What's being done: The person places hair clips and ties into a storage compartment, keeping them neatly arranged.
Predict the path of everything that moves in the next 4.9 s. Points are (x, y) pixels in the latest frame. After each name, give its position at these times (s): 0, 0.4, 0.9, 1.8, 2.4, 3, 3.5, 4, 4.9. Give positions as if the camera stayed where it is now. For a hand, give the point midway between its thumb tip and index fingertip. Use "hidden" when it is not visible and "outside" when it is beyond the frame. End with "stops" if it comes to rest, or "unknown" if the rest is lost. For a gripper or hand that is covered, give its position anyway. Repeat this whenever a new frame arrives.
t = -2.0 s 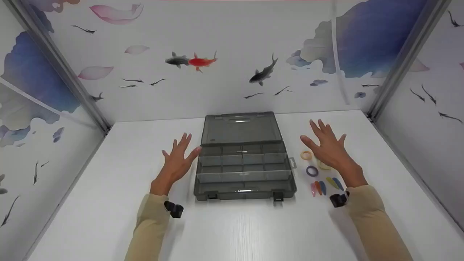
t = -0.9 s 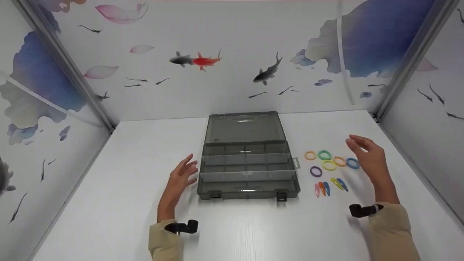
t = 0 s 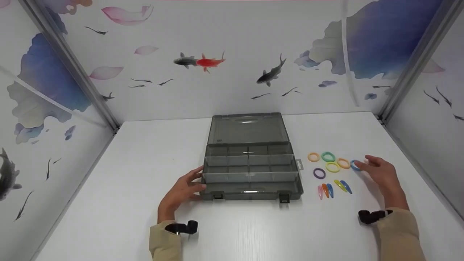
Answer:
blue hair tie: (356, 165) (357, 165) (357, 164) (360, 157) (349, 148) (325, 144) (304, 143) (279, 136) (235, 135)
right hand: (364, 158) (360, 162) (358, 164) (364, 159) (349, 148) (326, 146) (305, 145) (280, 139) (236, 139)

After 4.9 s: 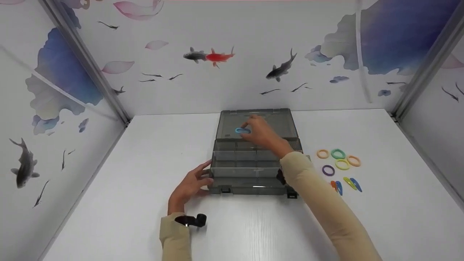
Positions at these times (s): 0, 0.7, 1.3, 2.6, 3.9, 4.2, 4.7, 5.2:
blue hair tie: (243, 130) (224, 140) (219, 146) (222, 153) stops
right hand: (245, 134) (228, 142) (224, 146) (267, 129) (358, 137) (357, 149) (358, 160) (356, 161)

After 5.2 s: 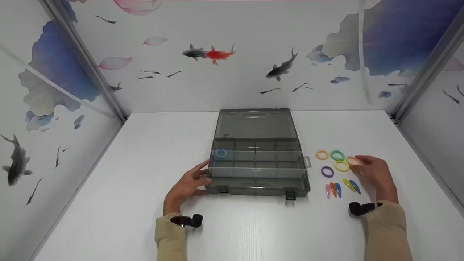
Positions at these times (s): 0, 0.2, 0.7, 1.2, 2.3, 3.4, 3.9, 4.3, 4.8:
orange hair tie: (353, 161) (354, 161) (357, 160) (351, 147) (295, 141) (239, 136) (235, 138) (233, 143) (230, 146)
right hand: (355, 162) (355, 163) (359, 161) (353, 148) (298, 144) (243, 139) (238, 142) (236, 146) (235, 147)

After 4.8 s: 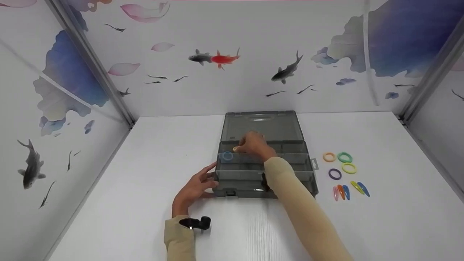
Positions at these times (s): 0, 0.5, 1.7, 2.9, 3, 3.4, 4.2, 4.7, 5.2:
orange hair tie: (329, 157) (329, 157) (329, 157) (329, 157) (329, 157) (329, 157) (329, 157) (328, 146) (317, 144)
right hand: (241, 150) (242, 145) (302, 145) (334, 151) (333, 152) (332, 155) (331, 157) (330, 148) (317, 145)

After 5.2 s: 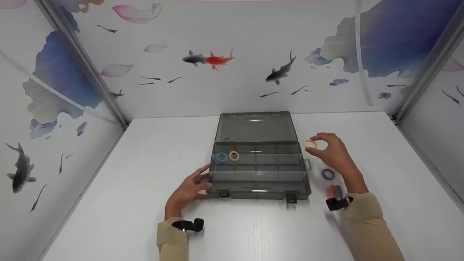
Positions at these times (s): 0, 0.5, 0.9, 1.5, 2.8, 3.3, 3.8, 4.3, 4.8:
orange hair tie: (310, 144) (287, 146) (270, 145) (252, 139) (248, 158) stops
right hand: (311, 146) (288, 148) (272, 148) (254, 143) (249, 147) (262, 147) (283, 150) (309, 140) (339, 138)

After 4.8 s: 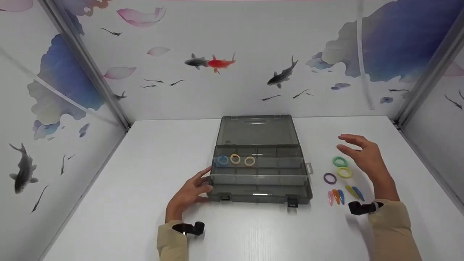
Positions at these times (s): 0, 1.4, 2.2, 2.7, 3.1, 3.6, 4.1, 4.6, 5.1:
green hair tie: (340, 162) (339, 161) (338, 161) (338, 162) (339, 161) (337, 155) (327, 148) (308, 149) (285, 147)
right hand: (340, 142) (340, 160) (339, 161) (339, 162) (341, 162) (338, 156) (328, 149) (309, 150) (286, 149)

